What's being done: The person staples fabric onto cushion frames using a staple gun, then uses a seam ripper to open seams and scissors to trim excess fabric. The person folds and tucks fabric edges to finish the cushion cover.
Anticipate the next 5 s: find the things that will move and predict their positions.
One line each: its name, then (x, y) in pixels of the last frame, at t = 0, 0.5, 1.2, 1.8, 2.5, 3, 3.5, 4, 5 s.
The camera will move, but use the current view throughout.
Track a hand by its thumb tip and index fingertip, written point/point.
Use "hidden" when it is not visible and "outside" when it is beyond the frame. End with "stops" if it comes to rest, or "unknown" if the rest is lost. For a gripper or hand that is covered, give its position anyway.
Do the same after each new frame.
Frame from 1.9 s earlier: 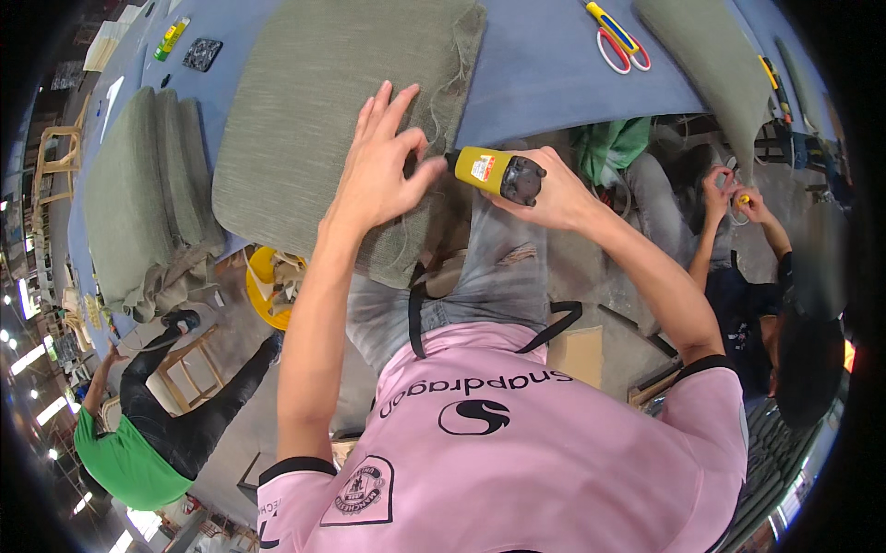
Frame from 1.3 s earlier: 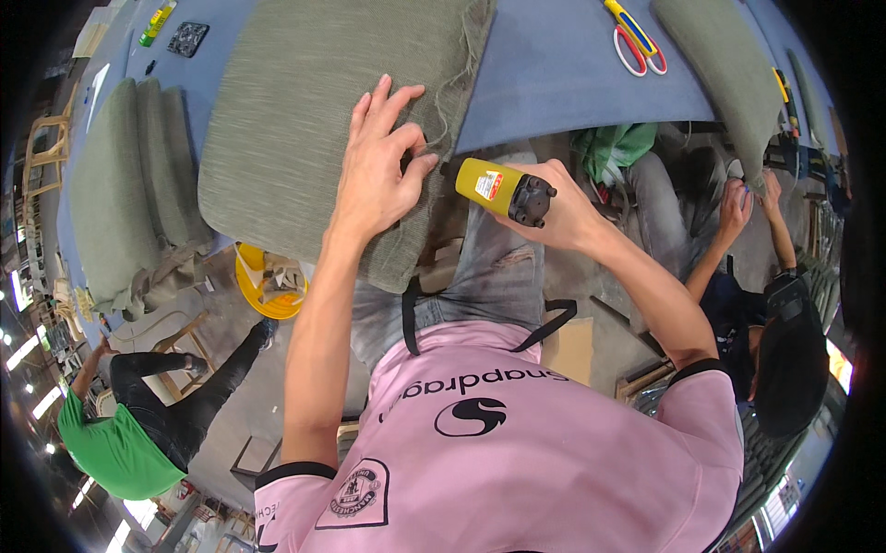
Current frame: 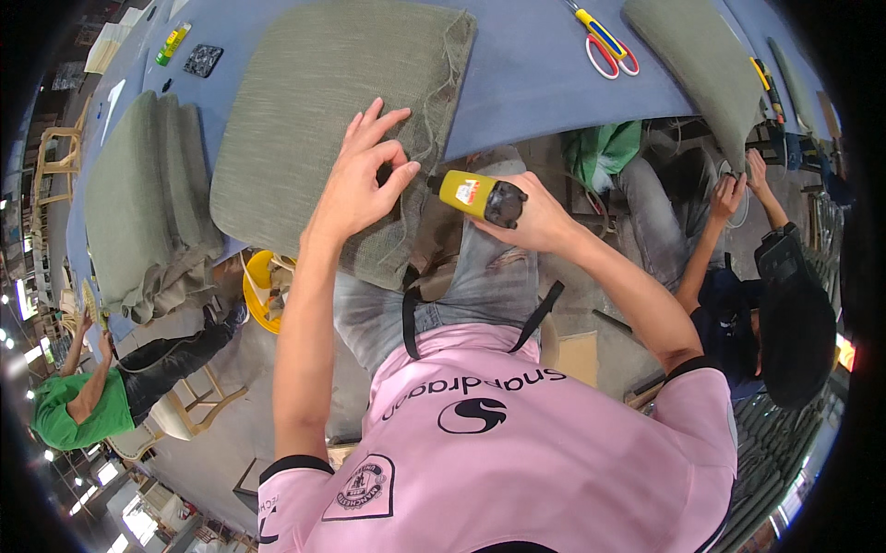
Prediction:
yellow pneumatic staple gun: (479, 198) (481, 215) (474, 222) (493, 233) (468, 235) (478, 242) (466, 252) (502, 237) (489, 226)
left hand: (413, 176)/(389, 180) (418, 185)/(396, 192) (413, 194)/(393, 199) (406, 193)/(378, 202) (415, 197)/(394, 202) (411, 225)/(383, 225) (405, 226)/(377, 227) (433, 184)/(409, 190) (427, 211)/(393, 215)
right hand: (481, 220)/(480, 199) (484, 236)/(480, 216) (479, 244)/(478, 223) (487, 257)/(489, 239) (469, 259)/(471, 241) (471, 268)/(469, 241) (465, 271)/(465, 240) (493, 258)/(495, 239) (493, 248)/(485, 216)

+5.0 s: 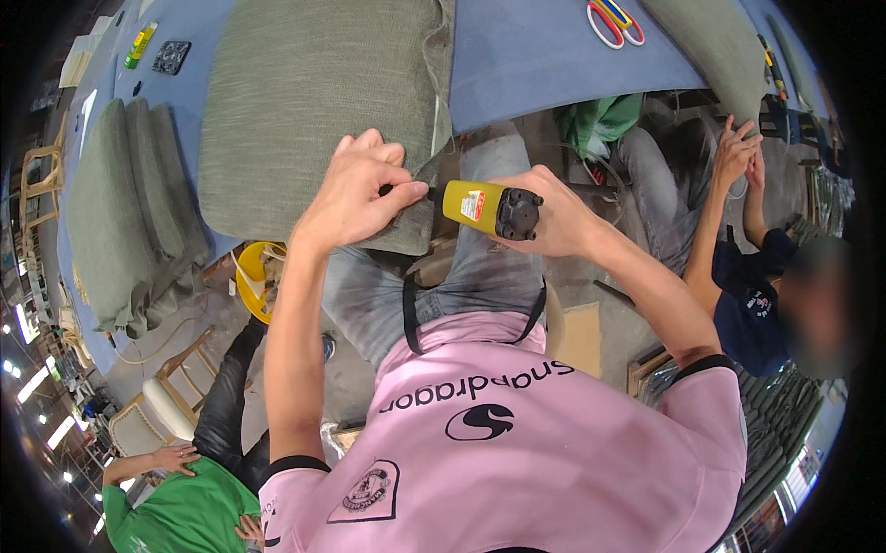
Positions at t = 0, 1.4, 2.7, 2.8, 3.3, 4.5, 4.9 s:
yellow pneumatic staple gun: (489, 209) (470, 226) (473, 235) (496, 228) (480, 242) (527, 17) (532, 19)
green fabric seat cushion: (325, 113) (315, 104) (320, 114) (314, 112) (316, 120) (233, 127) (332, 217)
left hand: (420, 196)/(383, 203) (408, 193)/(380, 204) (407, 204)/(385, 206) (405, 203)/(379, 205) (404, 215)/(378, 216) (340, 231)/(266, 192) (120, 342)/(120, 299)
right hand: (495, 233)/(485, 199) (489, 247)/(483, 223) (479, 257)/(477, 235) (482, 257)/(485, 240) (473, 261)/(479, 234) (546, 91)/(557, 46) (626, 98)/(615, 62)

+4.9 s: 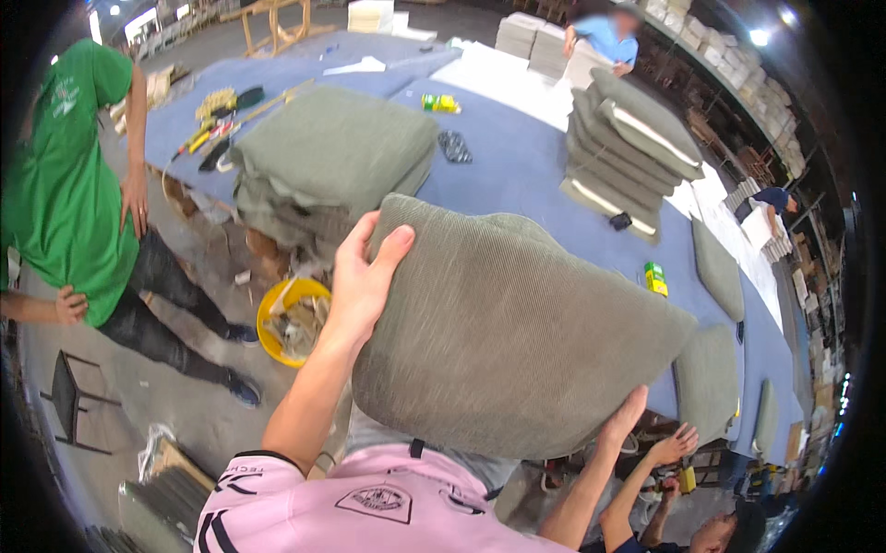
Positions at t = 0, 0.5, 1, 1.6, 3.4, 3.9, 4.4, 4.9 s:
green fabric seat cushion: (512, 339) (480, 363) (477, 366) (483, 379) hidden hidden hidden hidden
left hand: (410, 229)/(404, 214) (430, 292)/(424, 257) (414, 268)/(407, 253) (415, 327)/(398, 290) (264, 121)/(252, 112) (391, 297)/(387, 274) (415, 407)/(414, 390) (436, 429)/(434, 416)
right hand: (634, 389)/(637, 375) (544, 388)/(577, 374) (573, 324)/(590, 316) (597, 337)/(589, 338) (531, 333)/(548, 318) (531, 329)/(545, 316) (456, 396)/(450, 392) (443, 392)/(437, 390)

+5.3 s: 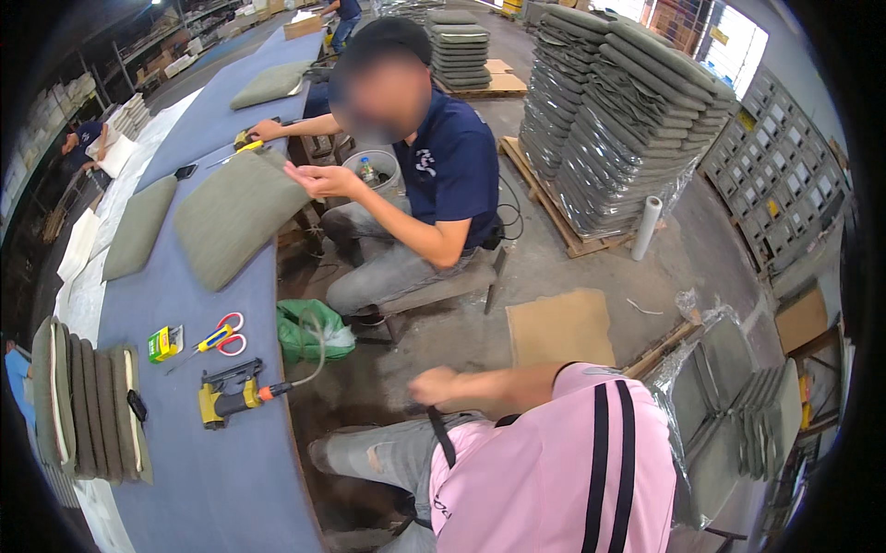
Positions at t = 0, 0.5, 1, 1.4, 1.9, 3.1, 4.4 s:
green fabric seat cushion: (53, 394) (53, 394) (53, 394) (47, 381) hidden (288, 529) (295, 516)
long screwdriver-like tool with yellow and blue handle: (202, 346) (202, 346) (202, 346) (202, 346) (202, 346) (202, 346) (311, 532)
left hand: (398, 510)/(393, 509) (317, 548)/(313, 537) (231, 506)/(213, 513) (231, 503)/(213, 510) (209, 508)/(199, 510) outside outside
right hand: (414, 400)/(415, 398) (252, 378)/(250, 382) (84, 446)/(64, 433) (64, 452)/(42, 425) unknown

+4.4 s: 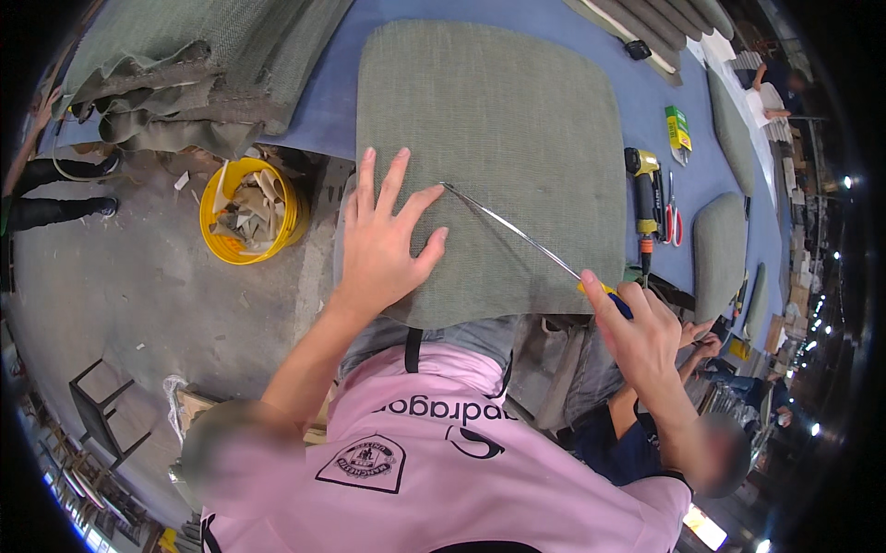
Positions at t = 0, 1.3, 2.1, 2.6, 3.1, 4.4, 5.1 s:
green fabric seat cushion: (487, 173) (487, 173) (473, 143) (479, 140) stops
long screwdriver-like tool with yellow and blue handle: (561, 264) (490, 280) (590, 290) (573, 258) (574, 250) (528, 279) (623, 270)
left hand: (433, 232)/(437, 192) (401, 172)/(396, 154) (312, 171)/(302, 129) (476, 187)/(488, 151) (475, 189)/(490, 152) (445, 138)/(445, 133) (528, 186)/(551, 166)
right hand: (602, 308)/(584, 272) (515, 305)/(483, 299) (589, 327)/(609, 298) (587, 304)/(598, 270) (588, 298)/(598, 261) (558, 318)/(535, 306) (637, 312)/(646, 280)

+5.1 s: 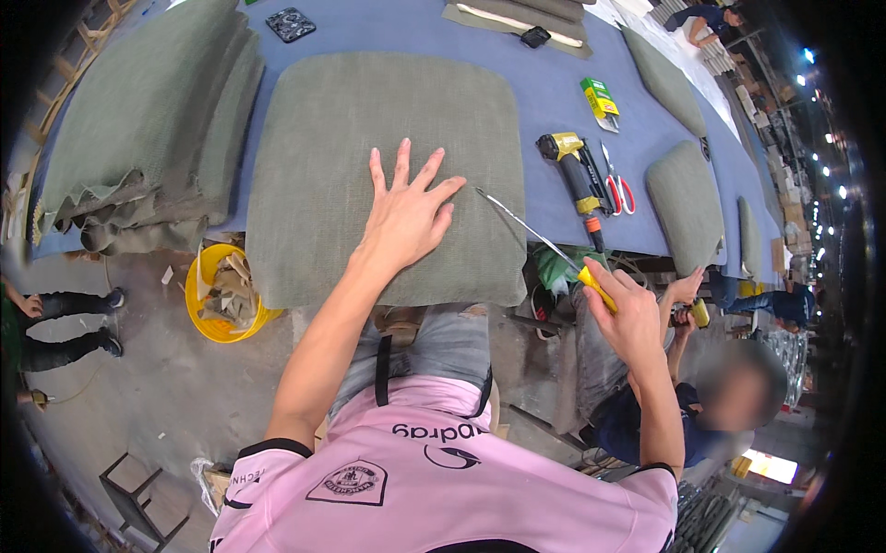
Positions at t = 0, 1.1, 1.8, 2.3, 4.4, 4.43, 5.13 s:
long screwdriver-like tool with yellow and blue handle: (563, 257) (534, 278) (515, 284) (526, 274) (525, 284) (525, 283) (517, 271)
left hand: (441, 209)/(458, 183) (464, 191)/(459, 184) (473, 193)/(456, 183) (433, 185)/(422, 182) (466, 196)/(467, 181) (466, 196)/(468, 181) (465, 195)/(459, 172)
right hand: (589, 294)/(589, 259) (547, 313)/(551, 296) (530, 309)/(518, 320) (545, 300)/(528, 305) (531, 323)/(549, 298) (531, 322)/(548, 298) (535, 285)/(516, 308)

